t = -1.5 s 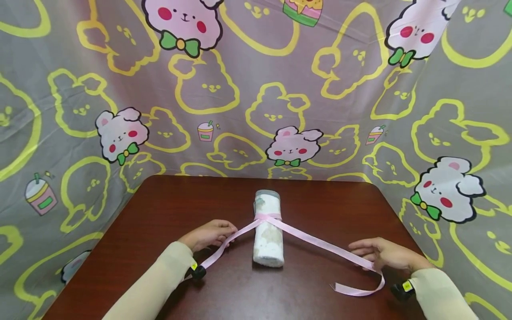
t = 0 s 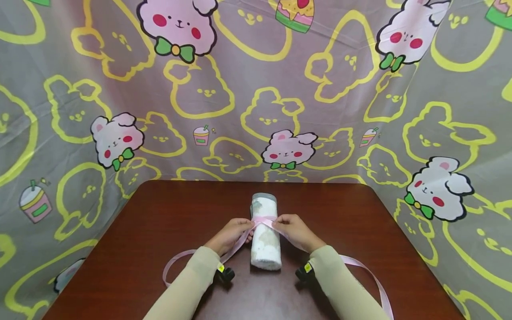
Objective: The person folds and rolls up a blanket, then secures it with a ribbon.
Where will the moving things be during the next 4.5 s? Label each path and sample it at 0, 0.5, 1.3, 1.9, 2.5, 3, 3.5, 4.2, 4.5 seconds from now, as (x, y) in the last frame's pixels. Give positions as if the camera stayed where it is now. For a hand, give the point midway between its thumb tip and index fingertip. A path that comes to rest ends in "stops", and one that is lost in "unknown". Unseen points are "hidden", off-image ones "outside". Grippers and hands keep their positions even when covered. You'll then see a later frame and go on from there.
right hand: (272, 228) (269, 232) (269, 239) (272, 241) (270, 230) (271, 223) (269, 217) stops

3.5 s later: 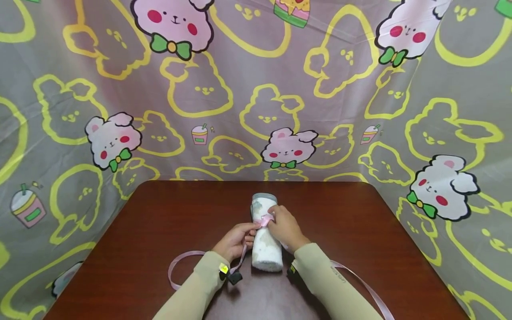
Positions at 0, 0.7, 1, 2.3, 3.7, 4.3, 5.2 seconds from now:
right hand: (269, 217) (269, 219) (269, 219) (269, 218) (284, 194) (298, 175) (336, 182)

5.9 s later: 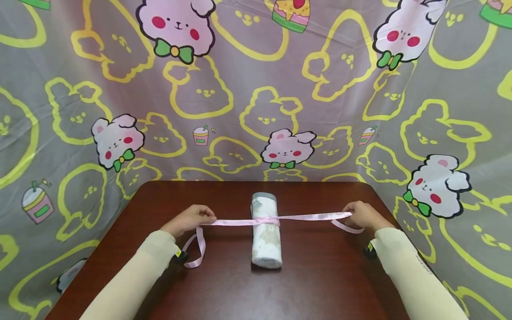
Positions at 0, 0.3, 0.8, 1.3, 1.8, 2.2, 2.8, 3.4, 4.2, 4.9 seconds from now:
left hand: (215, 220) (211, 221) (243, 225) (253, 224) (247, 217) (243, 219) (238, 226) (234, 235) (227, 242) (234, 233)
right hand: (345, 220) (335, 226) (285, 222) (281, 215) (281, 208) (283, 205) (294, 212) (297, 221) (299, 227) (295, 219)

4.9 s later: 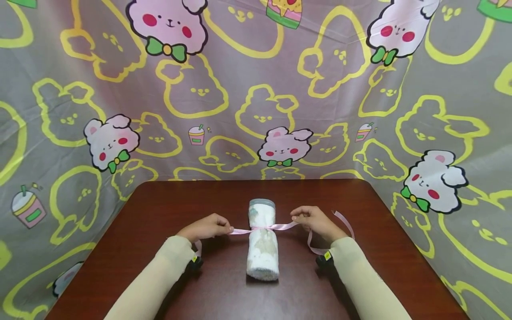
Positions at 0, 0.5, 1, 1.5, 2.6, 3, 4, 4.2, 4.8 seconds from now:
left hand: (231, 232) (241, 222) (246, 219) (251, 217) (258, 217) stops
right hand: (292, 217) (291, 211) (290, 210) (289, 213) (283, 214) (278, 224) (297, 236) (300, 234) (316, 221)

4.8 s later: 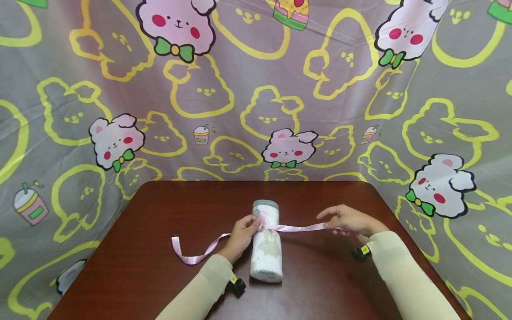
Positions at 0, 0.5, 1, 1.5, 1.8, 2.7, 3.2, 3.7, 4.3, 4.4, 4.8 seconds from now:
pink satin ribbon: (267, 228) (267, 227) (267, 227) (267, 226) (267, 227) (266, 228) (266, 226) (267, 224) (247, 215) (245, 215) (264, 222)
right hand: (321, 224) (334, 213) (340, 194) (348, 170) (336, 162) (266, 162) (243, 178) (224, 187) (216, 201) (215, 203) (226, 203)

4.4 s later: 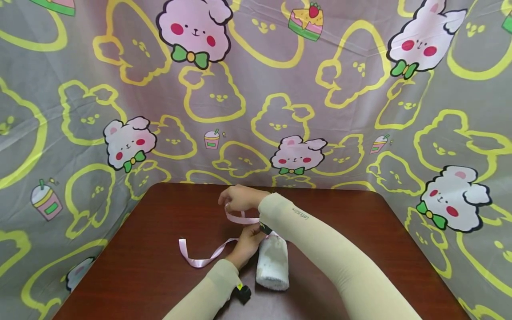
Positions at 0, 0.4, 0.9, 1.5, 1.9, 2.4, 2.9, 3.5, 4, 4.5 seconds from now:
pink satin ribbon: (253, 220) (272, 229) (273, 229) (270, 228) (269, 228) (270, 228) (269, 228) (270, 231) (268, 234) (266, 231)
left hand: (270, 234) (268, 232) (269, 230) (270, 229) (268, 231) (267, 232) (259, 224) (261, 218) (262, 207) (252, 220)
right hand: (223, 208) (235, 208) (265, 211) (269, 225) (269, 223) (270, 228) (270, 233) stops

